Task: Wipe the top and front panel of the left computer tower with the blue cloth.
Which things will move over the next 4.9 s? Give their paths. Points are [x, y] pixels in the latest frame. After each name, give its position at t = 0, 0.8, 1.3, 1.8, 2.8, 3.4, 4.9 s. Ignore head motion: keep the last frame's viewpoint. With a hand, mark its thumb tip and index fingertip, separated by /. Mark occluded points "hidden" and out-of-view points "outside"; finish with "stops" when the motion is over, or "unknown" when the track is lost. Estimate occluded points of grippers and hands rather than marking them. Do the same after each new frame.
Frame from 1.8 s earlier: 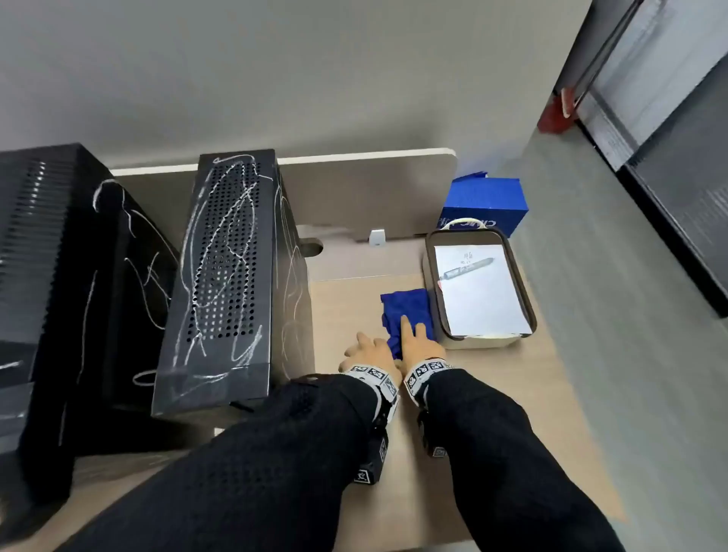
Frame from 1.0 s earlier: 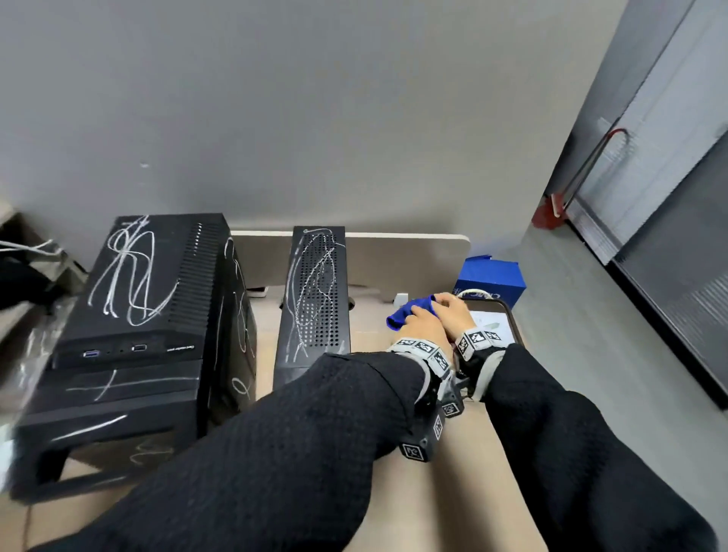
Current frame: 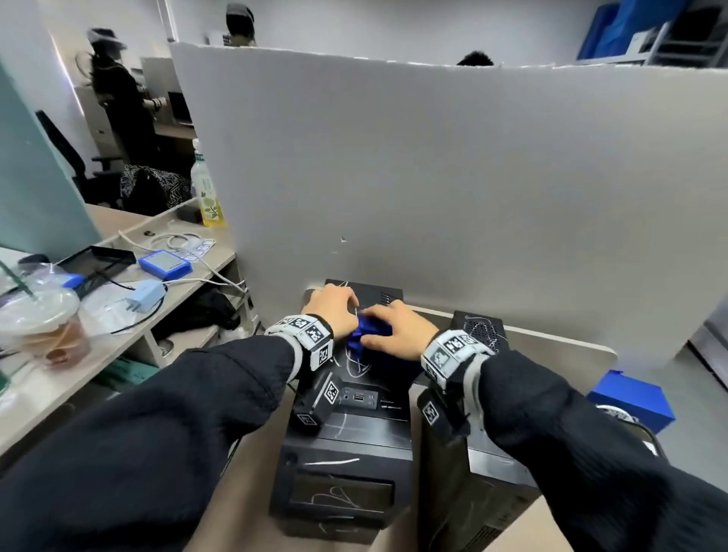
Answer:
blue cloth: [367, 332] [377, 362] [358, 331] [351, 323] [349, 293] [338, 297] [374, 325]
left hand: [348, 320]/[357, 308] [338, 356]/[333, 304] [331, 353]/[323, 338] [321, 353]/[316, 332] [325, 354]/[310, 324] [326, 358]/[322, 333] [324, 359]/[325, 339]
right hand: [362, 344]/[362, 319] [380, 359]/[350, 339] [375, 339]/[346, 325] [361, 320]/[333, 314] [361, 296]/[334, 281] [355, 311]/[327, 294] [417, 352]/[375, 330]

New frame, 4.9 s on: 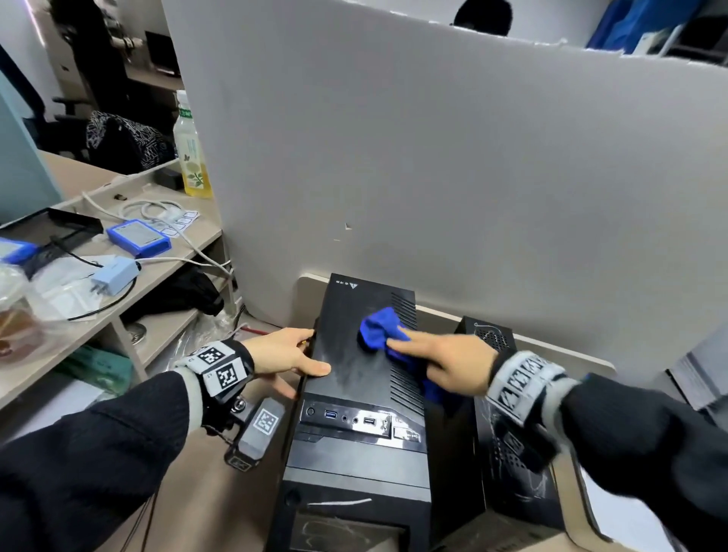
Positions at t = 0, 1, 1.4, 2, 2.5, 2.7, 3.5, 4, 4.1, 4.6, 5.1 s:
blue cloth: [386, 333] [472, 355] [414, 340] [424, 349] [426, 348] [423, 345] [451, 297] [426, 340] [420, 337] [429, 332] [420, 338]
left hand: [328, 371]/[330, 347] [330, 373]/[331, 356] [331, 374]/[334, 357] [330, 374]/[333, 356] [332, 374]/[333, 356] [330, 373]/[330, 359] [350, 363]/[332, 295] [395, 344]/[398, 294] [394, 344]/[399, 293] [394, 343]/[398, 298] [393, 344]/[398, 303]
right hand: [432, 368]/[386, 339] [466, 340]/[456, 344] [401, 323]/[395, 313] [402, 327]/[402, 322] [407, 322]/[410, 319] [402, 320]/[404, 318] [448, 266]/[454, 264] [416, 335]/[411, 320] [408, 335]/[407, 323] [407, 314]/[404, 309] [401, 323]/[398, 319]

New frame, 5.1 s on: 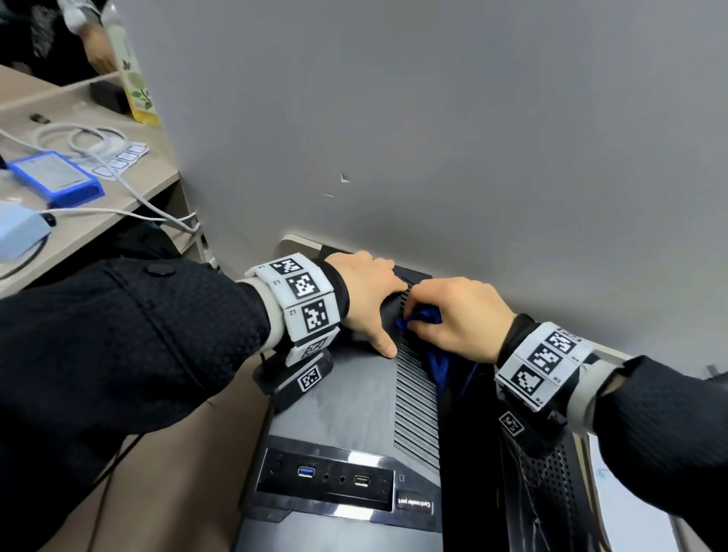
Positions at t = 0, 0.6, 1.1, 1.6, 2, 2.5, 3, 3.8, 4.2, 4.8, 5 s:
blue cloth: [436, 347] [454, 364] [449, 361] [485, 355] [438, 342] [441, 337] [440, 340] [438, 317] [437, 312] [455, 339] [460, 335]
left hand: [398, 356]/[407, 293] [396, 359]/[398, 297] [397, 359]/[386, 293] [382, 365]/[377, 285] [382, 369]/[371, 275] [381, 368]/[370, 277] [382, 369]/[363, 283] [388, 371]/[371, 279] stops
right hand: [410, 324]/[407, 317] [419, 329]/[420, 320] [412, 326]/[409, 315] [465, 319]/[476, 318] [413, 315]/[417, 310] [410, 305]/[411, 297] [397, 298]/[395, 289] [420, 294]/[414, 289] [412, 289]/[409, 286] [434, 320]/[428, 315] [424, 295]/[419, 290]

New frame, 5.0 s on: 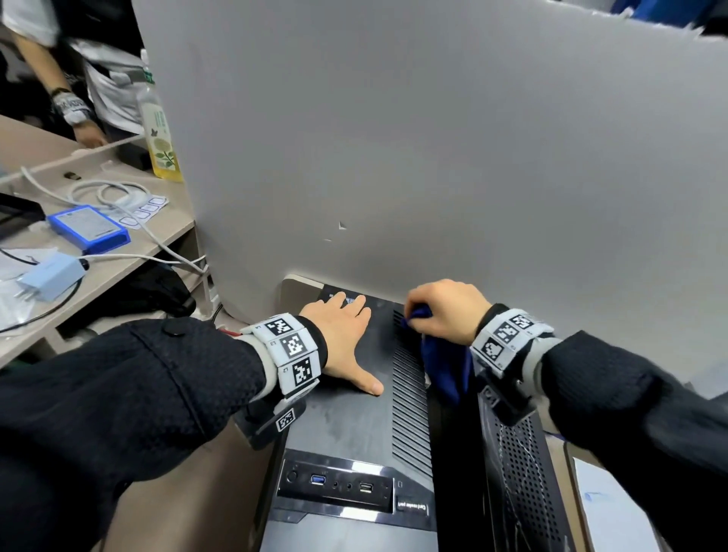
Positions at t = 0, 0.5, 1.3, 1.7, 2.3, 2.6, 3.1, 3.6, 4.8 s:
blue cloth: [445, 359] [427, 368] [464, 348] [412, 321] [338, 304] [368, 296] [356, 424] [369, 520] outside
left hand: [383, 389]/[368, 307] [383, 389]/[368, 307] [383, 388]/[369, 306] [381, 386]/[367, 303] [331, 339]/[320, 320] [329, 340]/[328, 311] [308, 367]/[307, 347] [311, 401]/[314, 341] [300, 437]/[315, 382]
right hand: [413, 325]/[409, 321] [404, 346]/[400, 341] [430, 301]/[435, 295] [420, 312]/[398, 304] [331, 329]/[331, 306] [364, 294]/[358, 283] [337, 424]/[326, 382] [387, 551]/[341, 506] outside/[373, 517]

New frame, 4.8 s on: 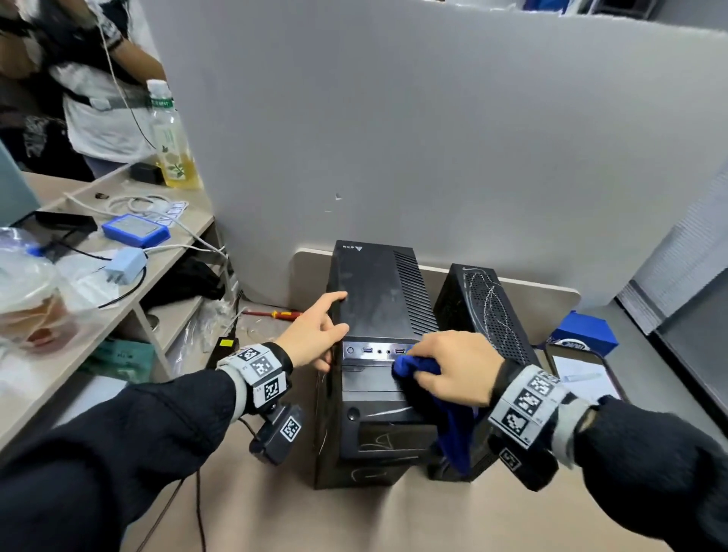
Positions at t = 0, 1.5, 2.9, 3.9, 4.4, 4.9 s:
blue cloth: [441, 404] [407, 341] [391, 396] [435, 438] [430, 431] [424, 441]
left hand: [347, 326]/[349, 293] [342, 340]/[334, 315] [402, 360]/[417, 365] [395, 388]/[411, 378] [372, 384]/[339, 386] [381, 388]/[342, 388]
right hand: [416, 373]/[406, 359] [373, 330]/[343, 317] [406, 419]/[378, 389] [440, 450]/[435, 420] [425, 469]/[425, 469] [432, 473]/[428, 464]

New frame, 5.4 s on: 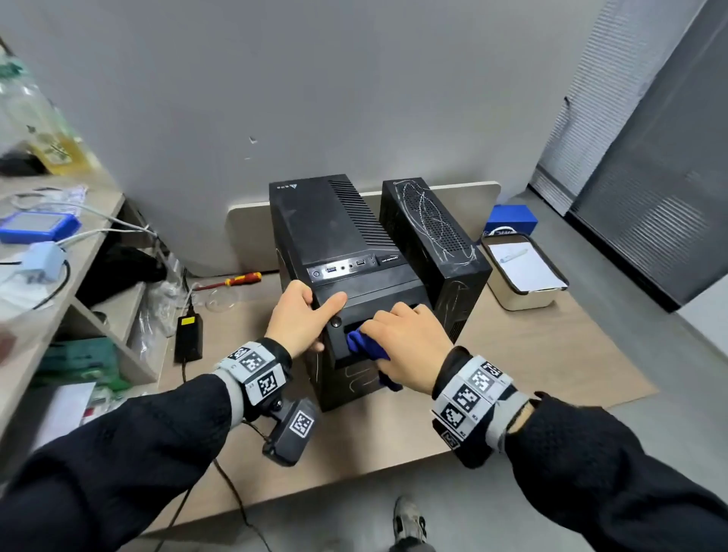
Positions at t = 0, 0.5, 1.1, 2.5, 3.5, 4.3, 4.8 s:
blue cloth: [367, 348] [353, 346] [378, 374] [352, 370] [359, 386] [439, 314] [374, 329]
left hand: [344, 294]/[309, 301] [345, 295]/[310, 301] [331, 374]/[352, 358] [354, 311]/[352, 269] [357, 317]/[353, 281] [356, 321]/[358, 287] [294, 310]/[309, 275]
right hand: [380, 359]/[371, 337] [369, 363]/[362, 348] [370, 343]/[363, 337] [361, 380]/[365, 355] [362, 365]/[359, 351] [473, 275]/[467, 277] [376, 314]/[391, 301]

